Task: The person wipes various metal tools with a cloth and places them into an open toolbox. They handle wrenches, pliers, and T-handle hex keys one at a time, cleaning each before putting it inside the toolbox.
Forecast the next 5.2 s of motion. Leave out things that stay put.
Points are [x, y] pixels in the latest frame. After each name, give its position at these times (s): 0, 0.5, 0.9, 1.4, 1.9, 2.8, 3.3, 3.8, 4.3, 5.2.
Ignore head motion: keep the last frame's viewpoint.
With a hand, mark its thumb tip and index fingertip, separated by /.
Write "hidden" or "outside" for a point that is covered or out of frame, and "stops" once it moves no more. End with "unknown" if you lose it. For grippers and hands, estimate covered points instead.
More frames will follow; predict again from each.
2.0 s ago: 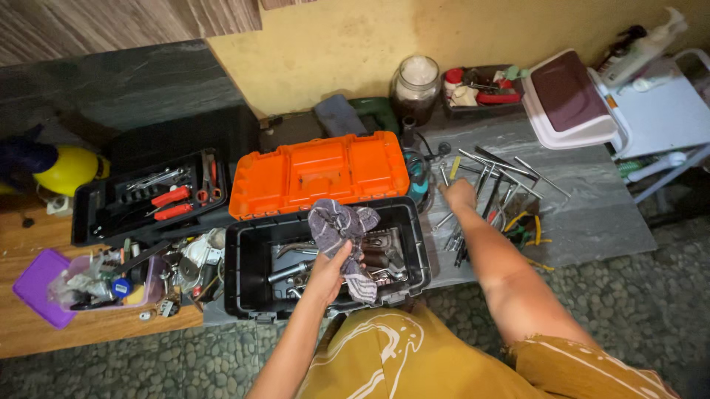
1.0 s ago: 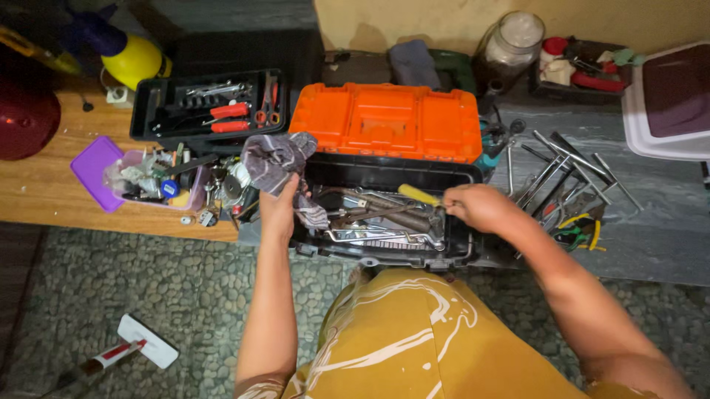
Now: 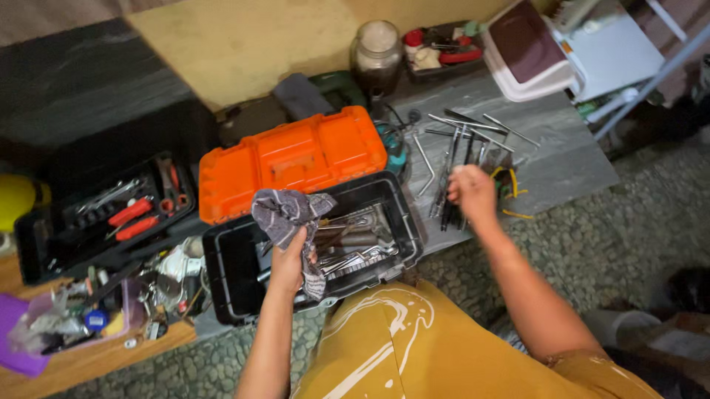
bent metal socket wrench: [425, 162] [425, 162] [421, 152] [435, 150] [371, 220] [306, 183] [303, 183] [304, 189] [273, 231] [295, 210]
left hand: [304, 230]/[307, 230] [328, 221]/[331, 223] [323, 238]/[318, 227] [321, 197]/[342, 190] [344, 186]/[355, 179] [302, 213]/[309, 203] [293, 235]/[304, 220] [240, 231]/[250, 219] [247, 214]/[266, 208] [306, 219]/[310, 215]
right hand: [458, 170]/[453, 178] [429, 158]/[429, 154] [424, 150]/[425, 149] [433, 146]/[430, 140] [365, 203]/[368, 191] [314, 195]/[310, 186] [301, 191]/[304, 187] [335, 166]/[333, 170] [293, 254]/[293, 248] [322, 209]/[321, 213]

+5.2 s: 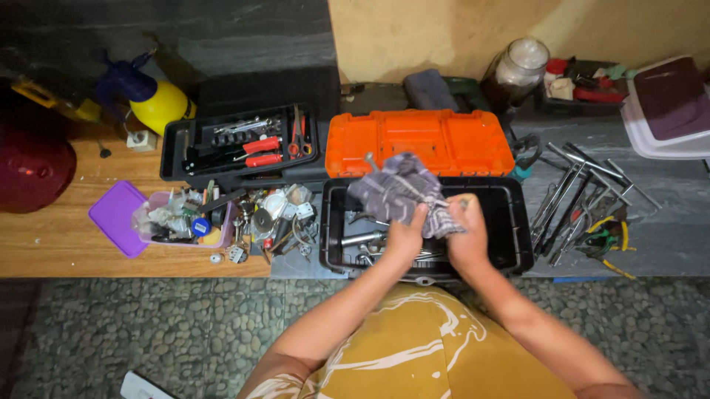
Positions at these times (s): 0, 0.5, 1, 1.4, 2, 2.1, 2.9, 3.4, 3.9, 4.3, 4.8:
bent metal socket wrench: [422, 196] [442, 211] [419, 222] [432, 229] [486, 237] stops
thin steel T-handle wrench: [551, 194] [551, 194] [551, 194] [551, 194] [551, 194] [551, 194] [551, 194] [551, 194] [544, 190] [539, 185] [556, 188]
black T-handle wrench with chrome bar: [568, 207] [568, 207] [568, 207] [568, 207] [568, 207] [568, 207] [568, 207] [568, 207] [584, 202] [610, 193] [610, 193]
left hand: [425, 208]/[426, 206] [330, 201]/[327, 190] [337, 205]/[334, 195] [340, 207]/[336, 195] [395, 231]/[394, 223] [406, 229]/[405, 220] [445, 241]/[439, 233] [445, 245]/[439, 240] stops
right hand: [455, 202]/[448, 206] [475, 200]/[472, 202] [443, 213]/[441, 214] [454, 219]/[449, 217] [459, 226]/[455, 212] [513, 216]/[508, 207] [542, 221]/[570, 216] [553, 218]/[566, 209] [543, 211]/[559, 202] [539, 207]/[552, 194] [558, 211]/[568, 199]

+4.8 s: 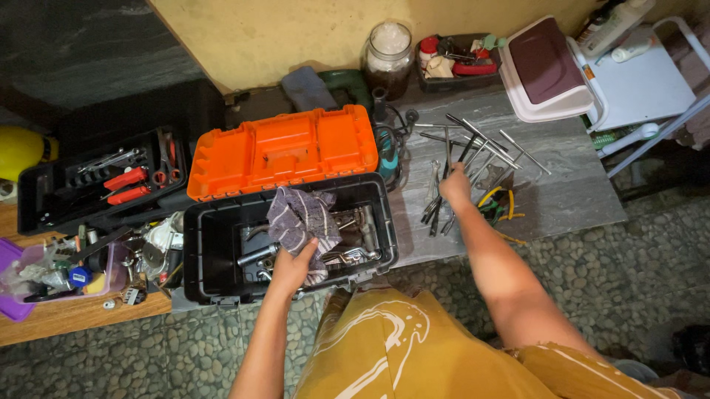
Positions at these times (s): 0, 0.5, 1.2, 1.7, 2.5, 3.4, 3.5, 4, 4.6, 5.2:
small silver wrench: hidden hidden [415, 169] [424, 162] [375, 182] [295, 233] [298, 238] hidden hidden hidden
thin steel T-handle wrench: [448, 155] [444, 143] [440, 139] stops
left hand: [314, 242]/[312, 237] [311, 240]/[309, 233] [306, 241]/[305, 236] [308, 239]/[305, 235] [346, 234]/[344, 218] [230, 231]/[227, 229] [233, 232]/[229, 229] [237, 232]/[233, 228] [287, 238]/[286, 227] [314, 243]/[310, 231]
right hand: [446, 179]/[454, 166] [434, 170]/[436, 164] [407, 172]/[414, 171] [424, 144]/[428, 152] [378, 171]/[383, 169] [307, 234]/[301, 234] [307, 239]/[301, 240] [293, 230]/[289, 226] [454, 178]/[451, 176] [417, 168]/[418, 166]

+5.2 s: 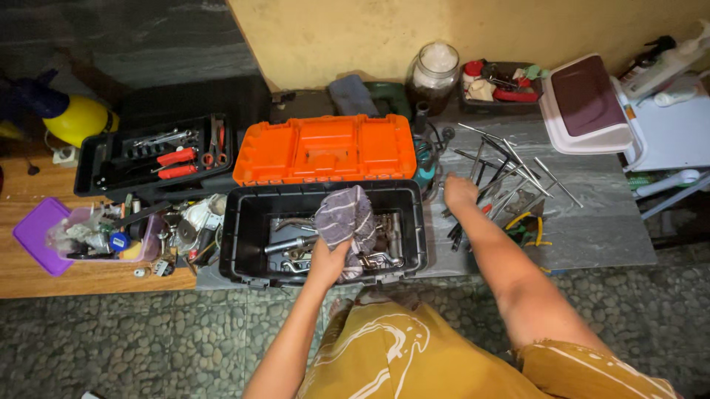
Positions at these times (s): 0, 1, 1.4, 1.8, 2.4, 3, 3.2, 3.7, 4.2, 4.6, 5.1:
silver open-end wrench: hidden [443, 182] [442, 187] [466, 186] [415, 200] [319, 207] [311, 215] [341, 237] stops
left hand: [349, 240]/[345, 228] [348, 239]/[346, 231] [348, 238]/[346, 228] [351, 234]/[347, 225] [398, 240]/[396, 227] [285, 197]/[281, 184] [222, 196]/[214, 187] [247, 203]/[243, 191] [297, 206]/[298, 191] [335, 211]/[339, 198] [350, 212]/[354, 200]
right hand: [452, 183]/[452, 181] [439, 185]/[444, 185] [439, 183]/[437, 179] [484, 170]/[487, 169] [408, 204]/[406, 201] [317, 214]/[317, 209] [333, 223]/[334, 219] [349, 235]/[348, 229] [356, 208]/[354, 198] [500, 200]/[497, 198] [481, 204]/[493, 213]

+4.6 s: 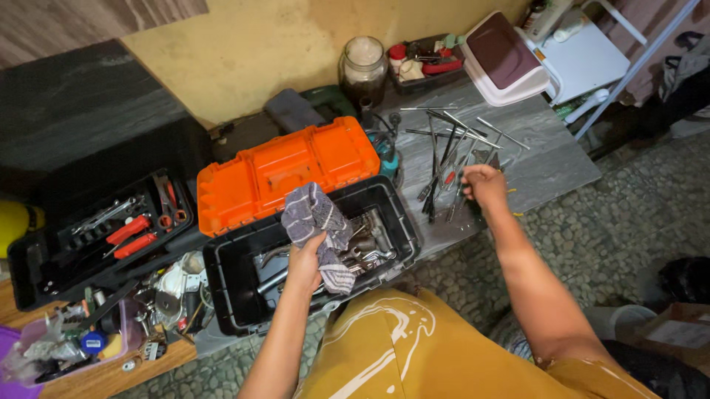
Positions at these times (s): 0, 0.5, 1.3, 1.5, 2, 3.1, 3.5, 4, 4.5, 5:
metal tool with red grip: [450, 178] [450, 178] [449, 189] [447, 199] [404, 228] [322, 206] [327, 196] [324, 231] [330, 235] [330, 235]
left hand: [324, 233]/[322, 220] [339, 230]/[337, 216] [345, 225]/[344, 215] [348, 224]/[348, 213] [381, 215]/[381, 204] [310, 254]/[313, 237] [258, 259]/[254, 246] [238, 258]/[232, 247] [269, 247]/[267, 234] [319, 231]/[317, 217]
right hand: [468, 172]/[464, 170] [450, 180]/[463, 184] [446, 195]/[447, 204] [455, 208]/[455, 217] [402, 234]/[403, 231] [324, 223]/[317, 211] [346, 172]/[341, 178] [340, 223]/[340, 221] [338, 228]/[331, 226] [461, 183]/[457, 178]

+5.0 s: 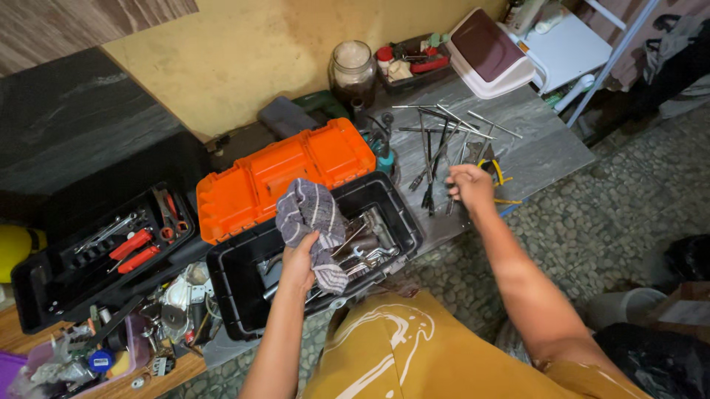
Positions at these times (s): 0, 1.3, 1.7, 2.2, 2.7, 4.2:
Y-shaped socket wrench: hidden [471, 166] [443, 163] [371, 216] [321, 245] [302, 202]
left hand: [316, 233]/[314, 219] [340, 220]/[337, 209] [357, 205]/[355, 192] [364, 217]/[362, 206] [301, 216]/[303, 208] [295, 245]/[293, 231]
right hand: [455, 176]/[451, 171] [475, 174]/[473, 176] [467, 175]/[455, 173] [383, 214]/[371, 204] [361, 246]/[345, 236] [320, 179]/[320, 188]

